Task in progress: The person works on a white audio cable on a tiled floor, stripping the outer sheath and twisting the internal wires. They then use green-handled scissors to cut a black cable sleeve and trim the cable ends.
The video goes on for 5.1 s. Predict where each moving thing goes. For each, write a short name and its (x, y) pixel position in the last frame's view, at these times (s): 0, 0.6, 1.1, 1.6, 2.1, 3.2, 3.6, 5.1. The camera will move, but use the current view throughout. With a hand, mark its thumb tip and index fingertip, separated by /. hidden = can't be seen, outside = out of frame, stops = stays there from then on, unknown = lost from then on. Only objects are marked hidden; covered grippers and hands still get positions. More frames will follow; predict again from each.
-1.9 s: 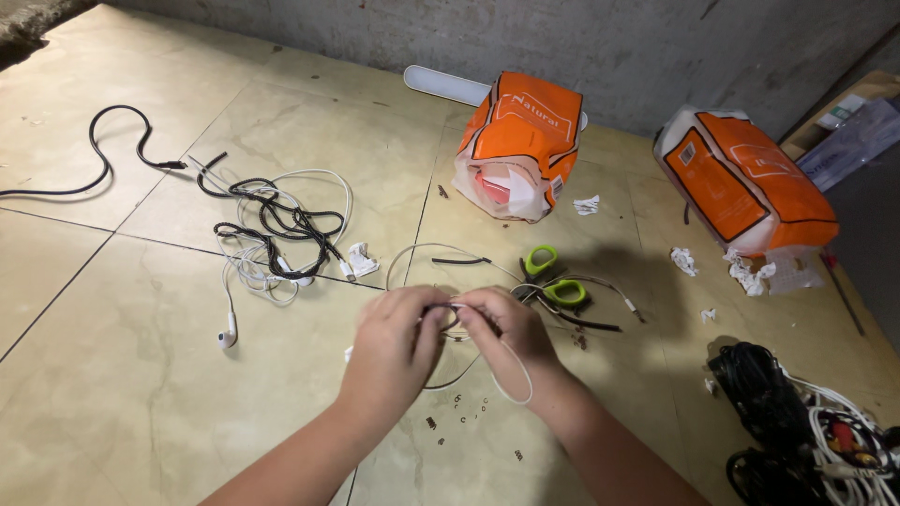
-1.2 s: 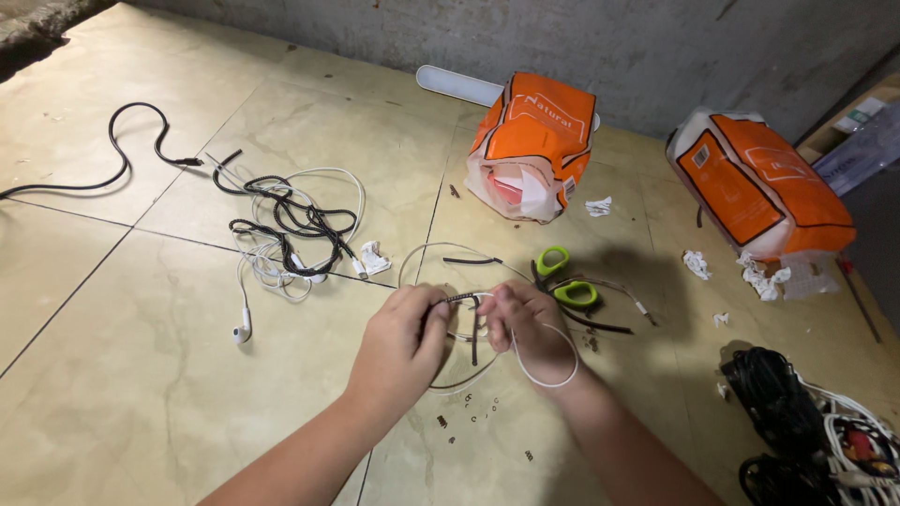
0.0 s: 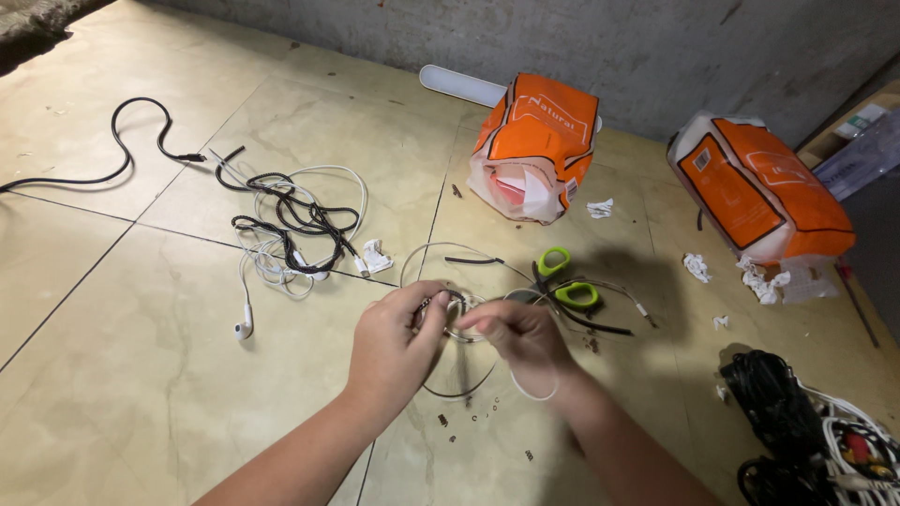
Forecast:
right hand: (478, 323)/(465, 326) (499, 302)/(491, 315) (496, 303)/(478, 316) (497, 332)/(470, 321) (497, 311)/(486, 302) (521, 307)/(486, 312) (510, 314)/(468, 295) (489, 310)/(469, 315)

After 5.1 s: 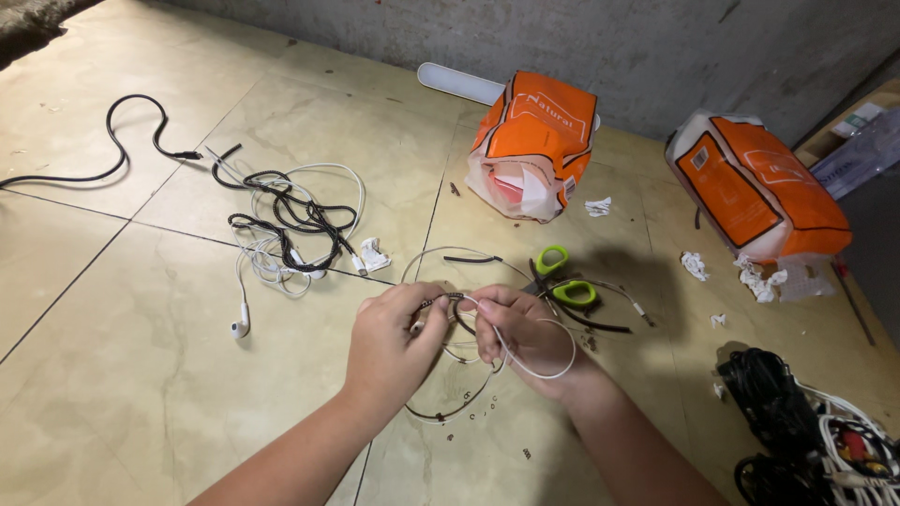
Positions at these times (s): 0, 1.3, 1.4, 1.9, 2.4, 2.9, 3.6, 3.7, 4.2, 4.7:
right hand: (485, 306)/(466, 311) (483, 324)/(465, 320) (489, 323)/(470, 321) (502, 320)/(461, 314) (489, 323)/(463, 305) (474, 324)/(462, 302) (486, 324)/(476, 332) (495, 311)/(489, 320) (488, 318)/(452, 308) (490, 319)/(463, 309)

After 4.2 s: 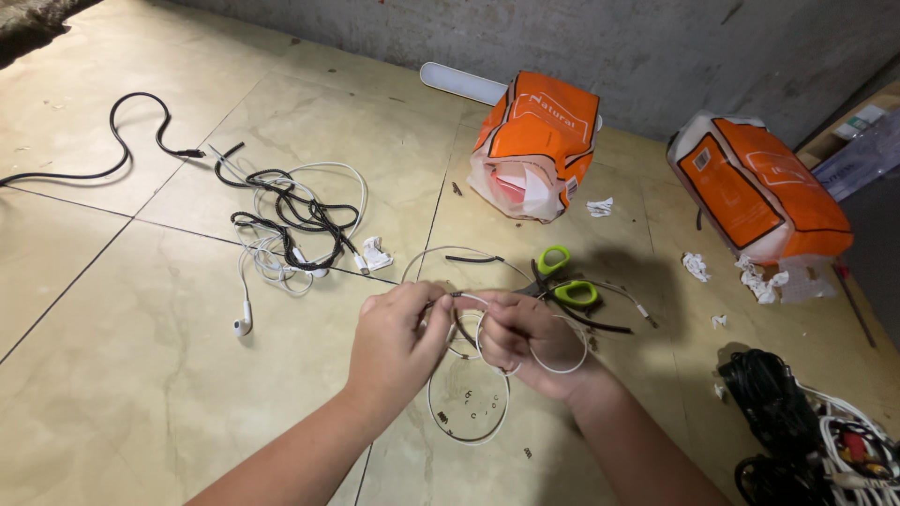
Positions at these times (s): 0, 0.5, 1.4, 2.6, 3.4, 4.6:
right hand: (492, 317)/(455, 307) (494, 318)/(467, 308) (495, 299)/(473, 315) (486, 302)/(478, 286) (493, 300)/(484, 315) (497, 295)/(479, 298)

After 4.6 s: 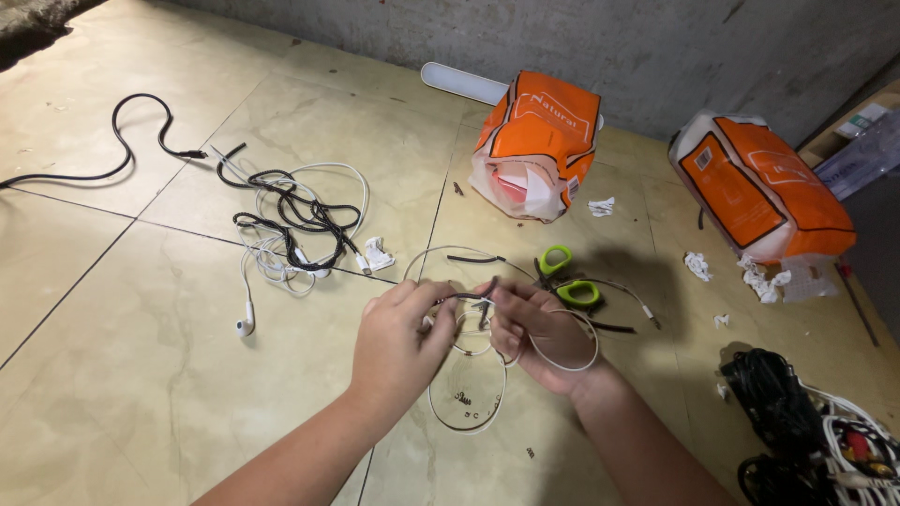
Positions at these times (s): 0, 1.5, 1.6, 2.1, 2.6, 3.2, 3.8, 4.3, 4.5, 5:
left hand: (454, 306)/(456, 297) (444, 297)/(441, 290) stops
right hand: (501, 295)/(483, 298) (500, 297)/(467, 304) (502, 293)/(466, 290) (480, 318)/(454, 307) (495, 300)/(483, 325) (511, 289)/(479, 287) (494, 309)/(479, 314) (507, 298)/(475, 300) (507, 302)/(467, 285) (487, 307)/(462, 299)

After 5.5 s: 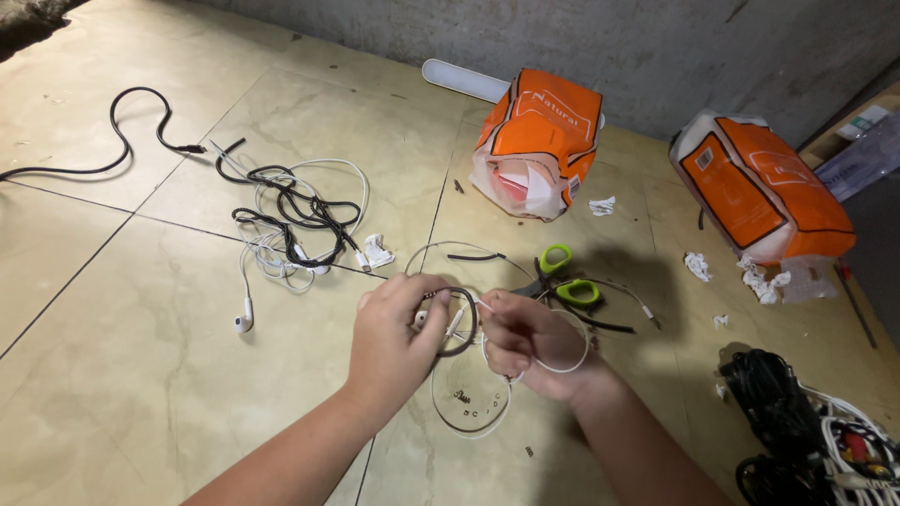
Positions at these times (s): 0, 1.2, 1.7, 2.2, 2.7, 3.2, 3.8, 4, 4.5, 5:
right hand: (494, 302)/(498, 320) (498, 301)/(481, 292) (504, 299)/(480, 308) (500, 303)/(488, 301) (494, 319)/(460, 297) (491, 335)/(451, 311) (495, 311)/(478, 292) (488, 316)/(471, 317) (493, 298)/(483, 319) (496, 293)/(483, 307)

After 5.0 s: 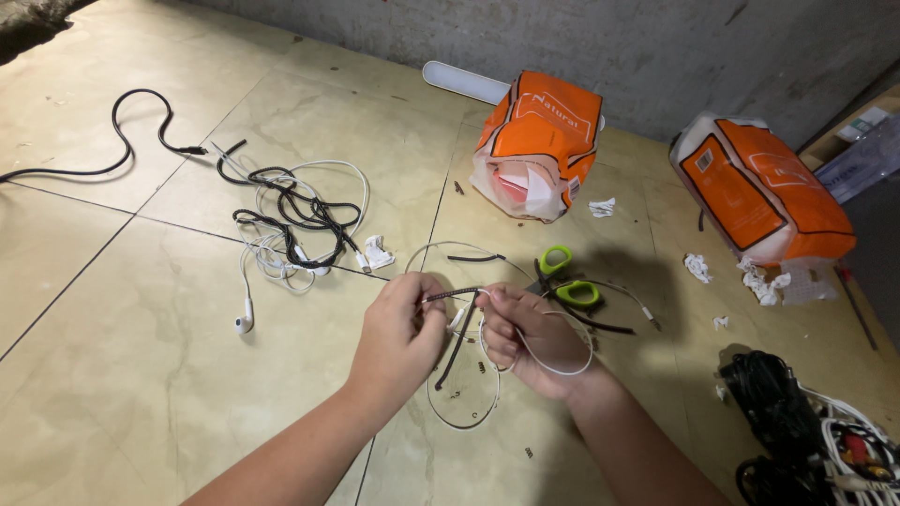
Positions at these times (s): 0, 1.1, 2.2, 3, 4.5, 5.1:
left hand: (435, 304)/(433, 297) (440, 293)/(437, 287) (447, 297)/(445, 285) (436, 289)/(434, 281) (435, 287)/(434, 277) (447, 297)/(450, 283)
right hand: (497, 294)/(483, 307) (478, 308)/(463, 283) (492, 301)/(478, 315) (486, 311)/(467, 285) (472, 322)/(455, 285) (488, 298)/(472, 305)

